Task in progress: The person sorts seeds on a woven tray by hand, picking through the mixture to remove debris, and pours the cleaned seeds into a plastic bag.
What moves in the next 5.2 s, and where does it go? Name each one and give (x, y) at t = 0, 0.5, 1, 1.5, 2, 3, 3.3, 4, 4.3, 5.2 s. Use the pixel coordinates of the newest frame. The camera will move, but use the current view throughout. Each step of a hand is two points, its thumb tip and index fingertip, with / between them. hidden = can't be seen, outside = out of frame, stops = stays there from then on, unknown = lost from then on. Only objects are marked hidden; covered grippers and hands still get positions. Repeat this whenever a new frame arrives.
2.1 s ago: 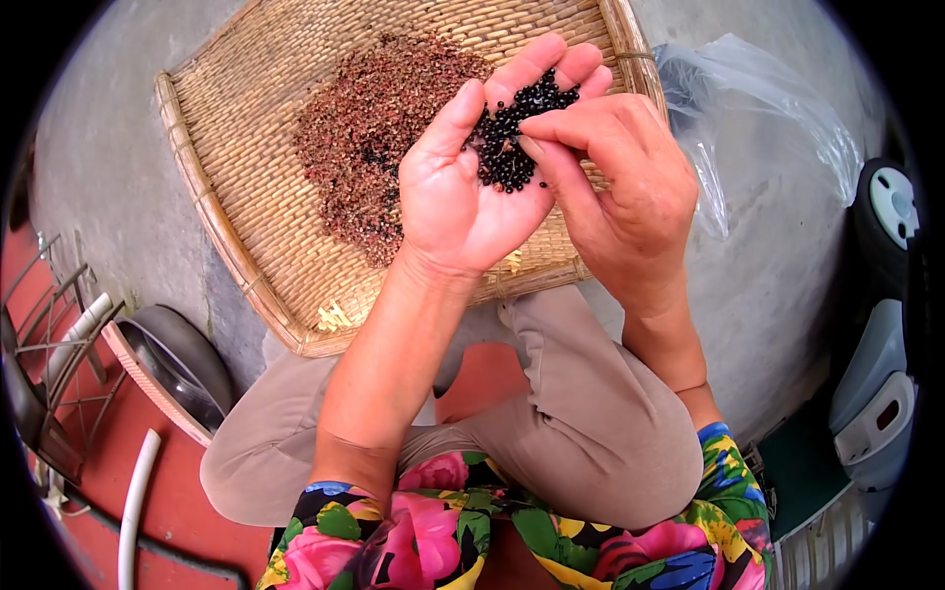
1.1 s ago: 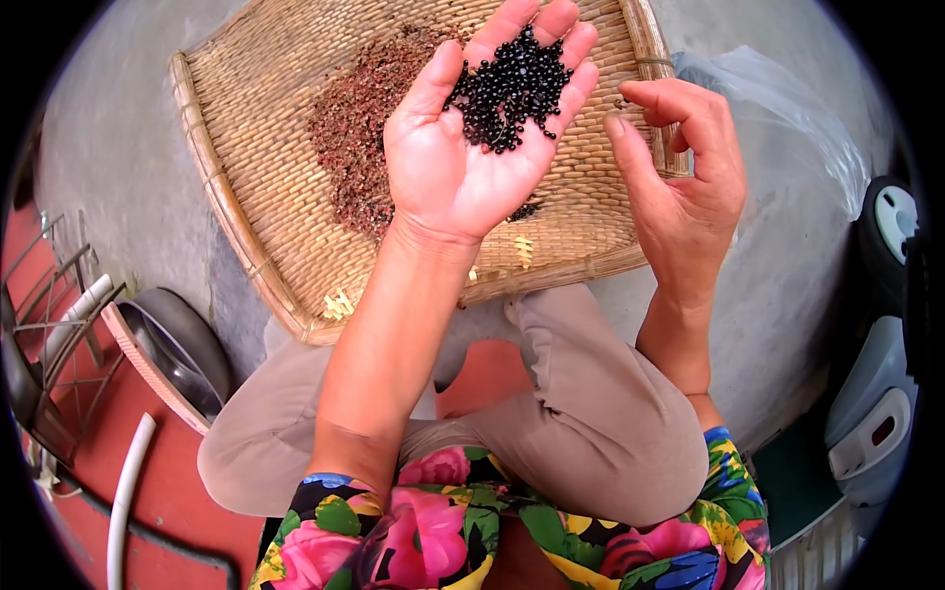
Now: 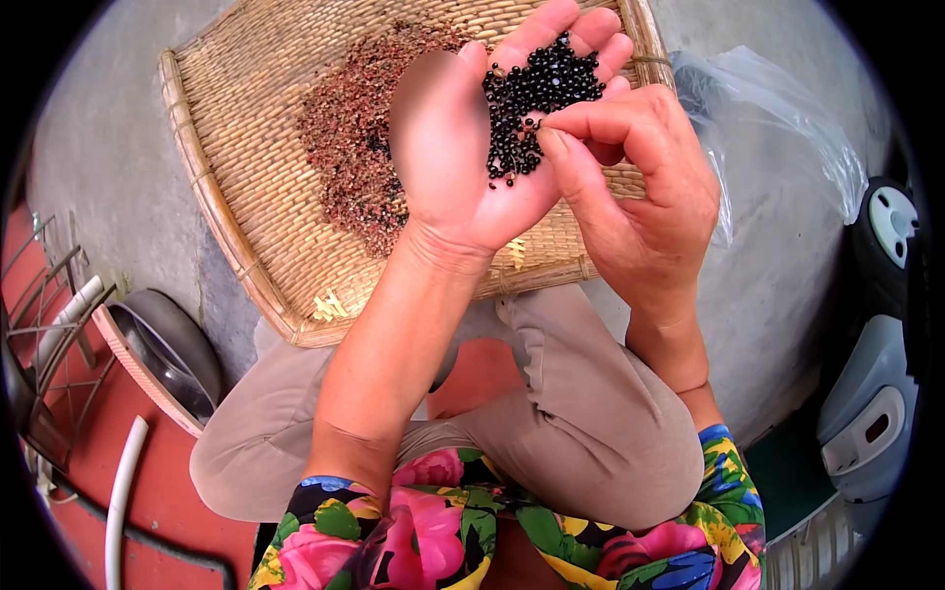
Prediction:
handful of black seeds: (532, 100) (528, 104) (530, 102) (532, 111) (525, 91) (521, 101) (519, 117) (527, 121) (508, 94) (516, 105)
left hand: (470, 25)/outside (476, 38)/(581, 11) (454, 35)/(563, 0) (469, 40)/(574, 11) (459, 31)/outside (459, 32)/outside (476, 27)/(574, 9) (484, 34)/(580, 13) (438, 30)/outside (452, 34)/outside
right hand: (558, 136)/(565, 121) (544, 147)/(544, 130) (576, 140)/(582, 117) (577, 131)/(594, 121) (528, 170)/(525, 159) (582, 131)/(581, 95) (566, 103)/(560, 68) (564, 115)/(563, 89) (617, 143)/(624, 138) (565, 164)/(562, 135)

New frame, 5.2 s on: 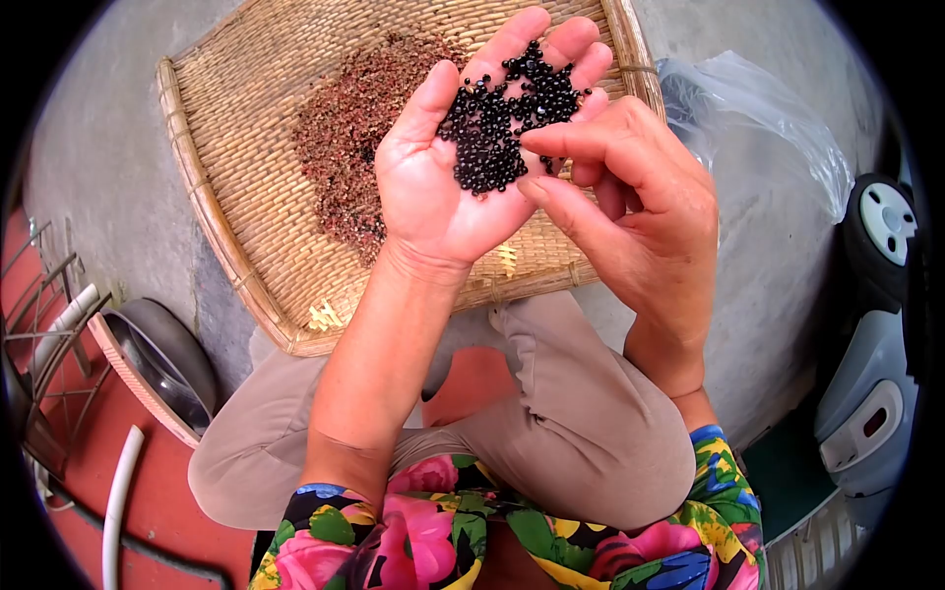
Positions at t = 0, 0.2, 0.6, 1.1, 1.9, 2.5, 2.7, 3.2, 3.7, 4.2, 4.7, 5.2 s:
handful of black seeds: (502, 118) (503, 118) (507, 117) (497, 108) (497, 104) (513, 114) (518, 117) (520, 120) (514, 114) (531, 120) stops
right hand: (549, 173)/(545, 146) (560, 158)/(550, 128) (555, 154)/(553, 124) (602, 147)/(605, 142) (611, 155)/(624, 155) (573, 133)/(584, 123) (589, 140)/(594, 116) (565, 153)/(570, 137) (616, 131)/(635, 112) (598, 139)/(605, 111) (603, 139)/(624, 120) (614, 123)/(623, 124)

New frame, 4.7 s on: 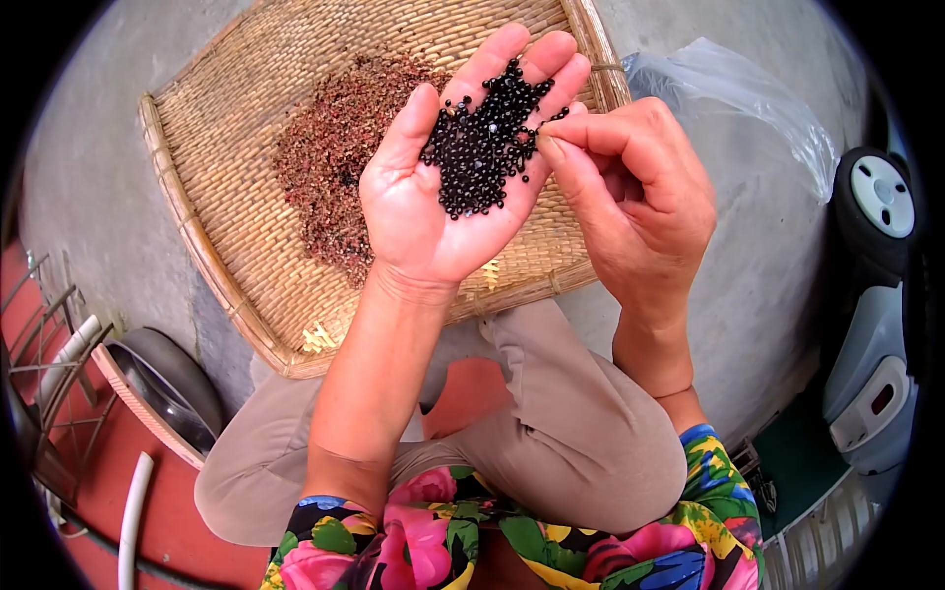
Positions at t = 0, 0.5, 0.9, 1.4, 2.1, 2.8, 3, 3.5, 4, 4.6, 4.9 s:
handful of black seeds: (477, 144) (480, 145) (470, 140) (442, 121) (561, 131) (562, 152) (553, 145) (609, 175) (711, 135) hidden hidden
right hand: (550, 152)/(565, 131) (557, 135)/(567, 134) (571, 130)/(574, 137) (573, 130)/(558, 138) (577, 65)/(528, 35) (598, 88)/(532, 50) (592, 89)/(515, 57) (650, 109)/(592, 68) (746, 119)/(711, 103) (443, 241)/(436, 228) (428, 242)/(416, 232)

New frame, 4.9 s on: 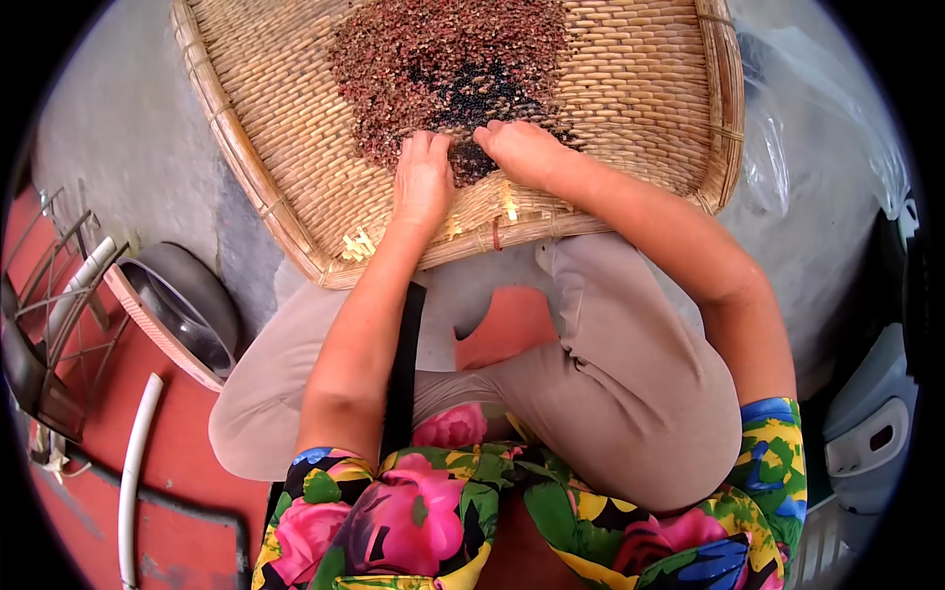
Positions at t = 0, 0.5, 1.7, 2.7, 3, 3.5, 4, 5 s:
handful of black seeds: hidden (476, 156) (425, 173) (712, 24) (692, 35) (663, 6) (681, 30) (687, 16)
left hand: (445, 158)/(451, 138) (462, 179)/(471, 169) (431, 142)/(450, 140) outside outside outside outside outside
right hand: (500, 152)/(487, 139) (500, 152)/(484, 140) (437, 178)/(418, 159) (725, 60)/(755, 35) (725, 52)/(745, 43) (736, 54)/(754, 41) (665, 45)/(698, 30) (715, 57)/(734, 44)

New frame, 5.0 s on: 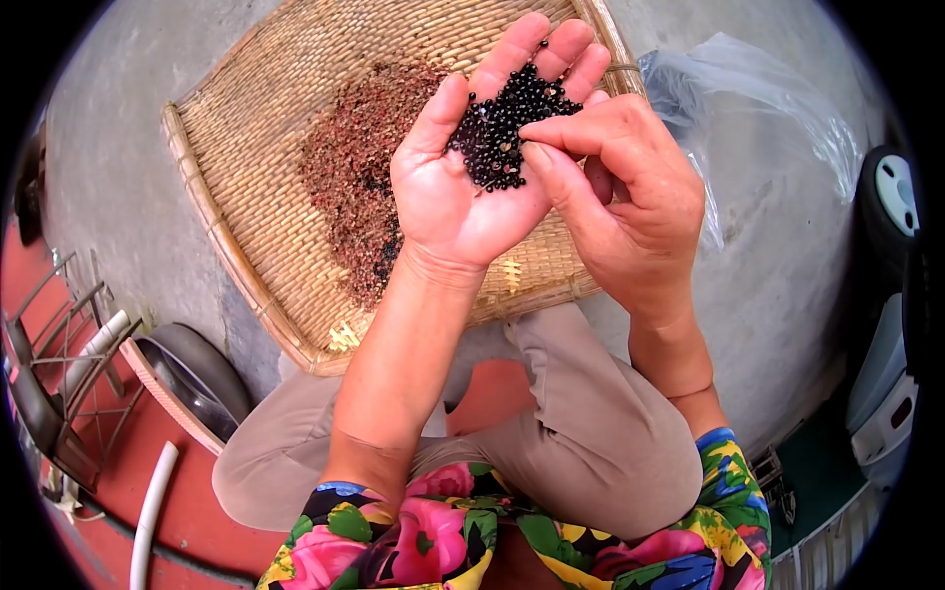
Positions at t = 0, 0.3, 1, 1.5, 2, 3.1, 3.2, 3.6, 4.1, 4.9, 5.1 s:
handful of black seeds: (505, 124) (505, 123) (493, 108) (509, 112) (498, 110) (516, 126) (518, 128) (525, 135) (503, 123) (452, 111) (493, 113)
left hand: (450, 69)/(548, 18) (440, 61)/(531, 12) (430, 48)/(504, 3) (451, 55)/(541, 7) (435, 57)/(515, 2) (452, 68)/(539, 10) unknown
right hand: (541, 152)/(546, 134) (556, 150)/(555, 127) (557, 158)/(563, 135) (531, 159)/(526, 141) (613, 163)/(612, 152) (585, 141)/(587, 104) (568, 148)/(545, 112) (587, 113)/(584, 88) (619, 120)/(620, 95) (588, 101)/(560, 87) (612, 78)/(555, 61)

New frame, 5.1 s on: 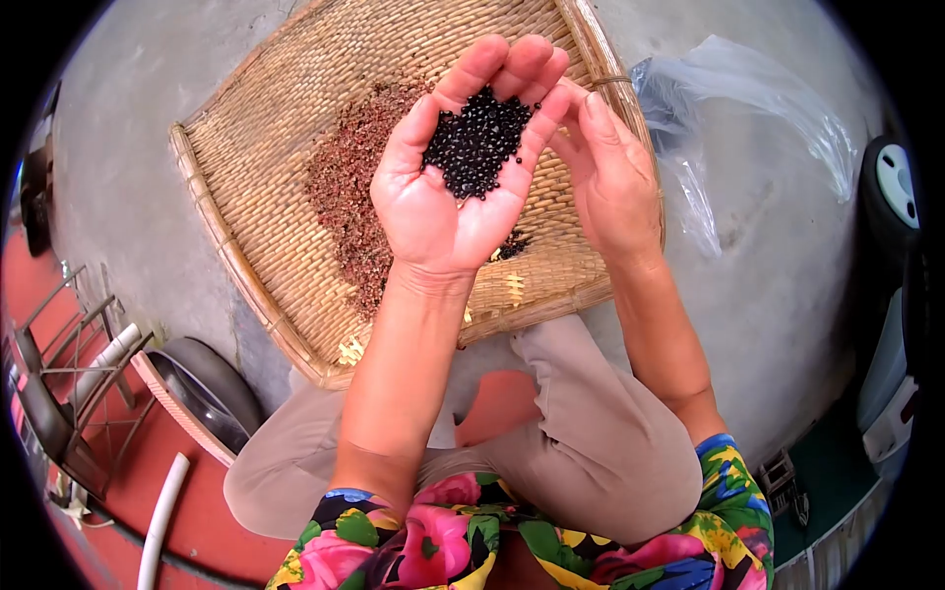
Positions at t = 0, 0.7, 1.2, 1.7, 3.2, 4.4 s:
handful of black seeds: (477, 140) (568, 151) (548, 154) (550, 161) (557, 167) hidden
left hand: (415, 96)/(490, 27) (397, 246)/(455, 8) (511, 121)/(529, 101) (524, 138)/(512, 122) (540, 155)/(525, 133) (321, 191)/(307, 176)
right hand: (596, 94)/(541, 80) (589, 87)/(539, 60) (580, 96)/(516, 60) (583, 100)/(518, 70) (589, 106)/(525, 72) (495, 209)/(489, 196)

